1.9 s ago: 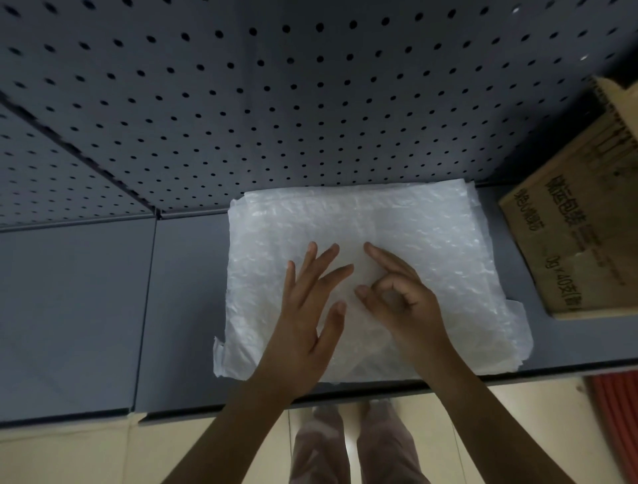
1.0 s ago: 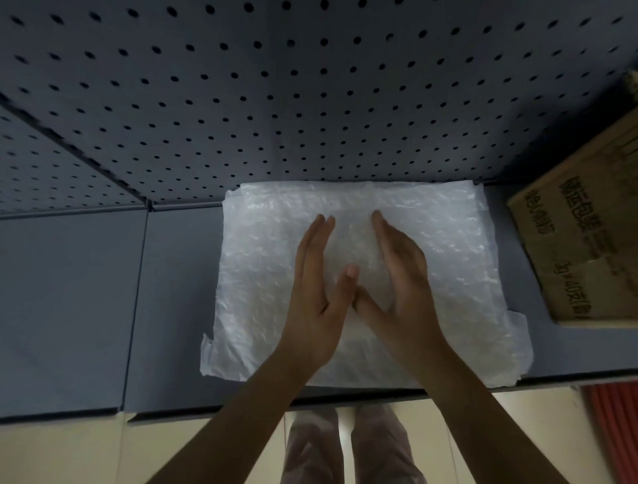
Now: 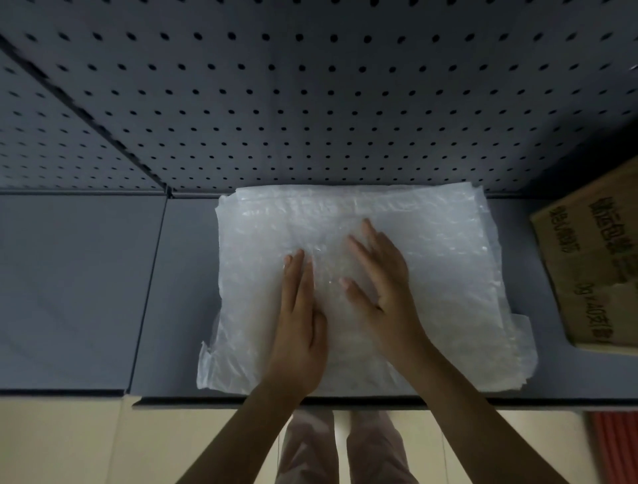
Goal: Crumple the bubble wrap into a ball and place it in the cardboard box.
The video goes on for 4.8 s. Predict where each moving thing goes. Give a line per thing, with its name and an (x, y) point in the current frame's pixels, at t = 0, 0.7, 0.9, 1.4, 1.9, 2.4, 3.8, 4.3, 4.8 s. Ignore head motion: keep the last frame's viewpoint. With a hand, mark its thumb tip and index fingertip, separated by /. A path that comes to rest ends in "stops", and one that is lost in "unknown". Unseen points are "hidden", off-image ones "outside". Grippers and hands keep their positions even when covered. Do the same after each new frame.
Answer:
small clear bubble wrap: (341, 304) (390, 319) (570, 362) hidden outside outside outside outside outside
left hand: (320, 302)/(305, 256) (341, 310)/(338, 250) (467, 307)/(491, 198) outside outside outside outside outside outside
right hand: (343, 275)/(348, 233) (374, 339)/(402, 235) (525, 389)/(627, 199) unknown

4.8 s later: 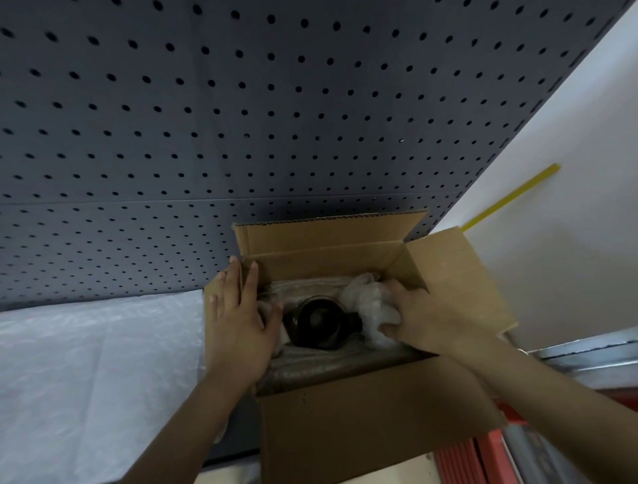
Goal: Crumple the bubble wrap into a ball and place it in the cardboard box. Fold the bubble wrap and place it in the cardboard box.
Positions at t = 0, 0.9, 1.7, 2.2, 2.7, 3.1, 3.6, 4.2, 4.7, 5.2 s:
small clear bubble wrap: (378, 313) (382, 325) (380, 325) (390, 327) stops
left hand: (280, 300)/(253, 265) (280, 300)/(256, 260) (278, 300)/(256, 263) (277, 301)/(255, 263) (284, 302)/(253, 263) (280, 302)/(250, 263) (279, 302)/(253, 262) (280, 295)/(257, 257) (172, 318)/(151, 276) outside
right hand: (376, 321)/(378, 285) (376, 335)/(379, 334) (373, 334)/(373, 328) (316, 368)/(345, 353) (320, 366)/(328, 357) (328, 360)/(332, 351) (298, 361)/(326, 310) (284, 375)/(325, 293) (149, 405)/(196, 286) outside/(35, 363)

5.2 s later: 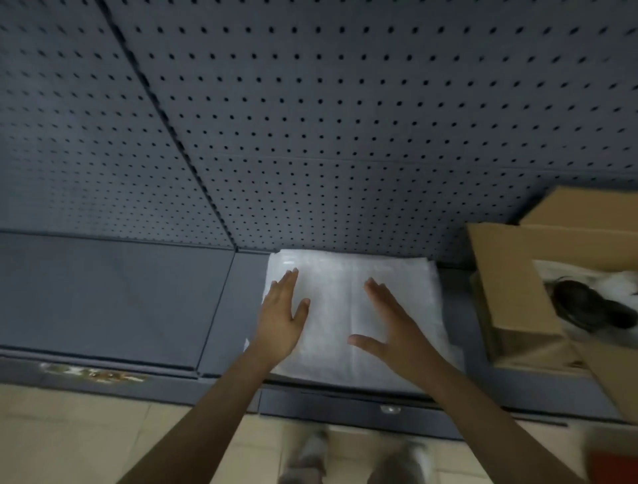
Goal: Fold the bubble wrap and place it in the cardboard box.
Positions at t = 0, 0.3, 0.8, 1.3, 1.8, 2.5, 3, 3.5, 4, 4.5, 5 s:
large white bubble wrap sheet: (352, 319) (350, 319) (337, 320) (324, 324) (319, 320) (334, 291) (482, 288) outside outside outside (602, 293)
left hand: (307, 298)/(293, 269) (281, 314)/(269, 292) (264, 319)/(256, 289) (287, 294)/(293, 277) (315, 281)/(343, 286) (271, 278)/(267, 267) (379, 257)/(388, 249) (607, 198)/(615, 199) (621, 204)/(612, 201) outside (633, 320)/(602, 282)
right hand: (348, 336)/(368, 279) (392, 336)/(419, 309) (397, 328)/(415, 310) (354, 299)/(356, 294) (319, 294)/(321, 282) (368, 276)/(392, 242) (587, 306)/outside outside outside outside outside

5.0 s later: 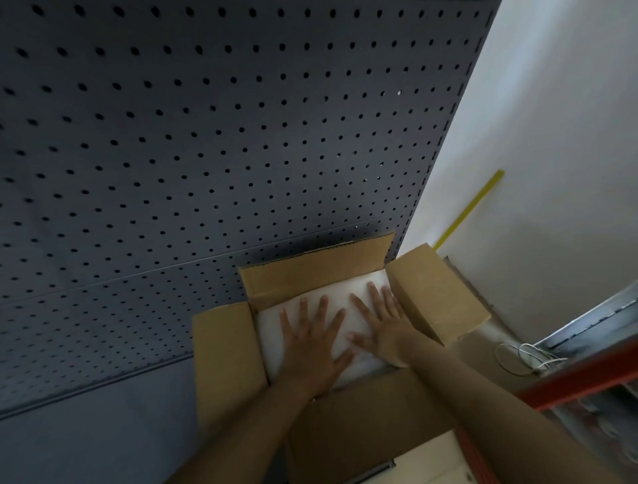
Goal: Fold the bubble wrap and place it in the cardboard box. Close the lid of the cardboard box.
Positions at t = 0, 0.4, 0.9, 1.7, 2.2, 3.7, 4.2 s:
large white bubble wrap sheet: (331, 331) (333, 330) (350, 334) (359, 335) (364, 346) (382, 371) (382, 371)
brown cardboard box: (334, 354) (334, 354) (334, 354) (334, 354) (334, 354) (360, 362) (370, 366)
left hand: (352, 349)/(336, 318) (354, 363)/(336, 322) (341, 383)/(325, 319) (346, 386)/(332, 318) (334, 371)/(303, 312) outside/(363, 367) (367, 356)/(320, 356)
right hand: (349, 333)/(354, 290) (353, 348)/(349, 297) (359, 362)/(344, 304) (362, 371)/(336, 318) (377, 324)/(367, 285) (381, 350)/(381, 335) (405, 305)/(416, 316)

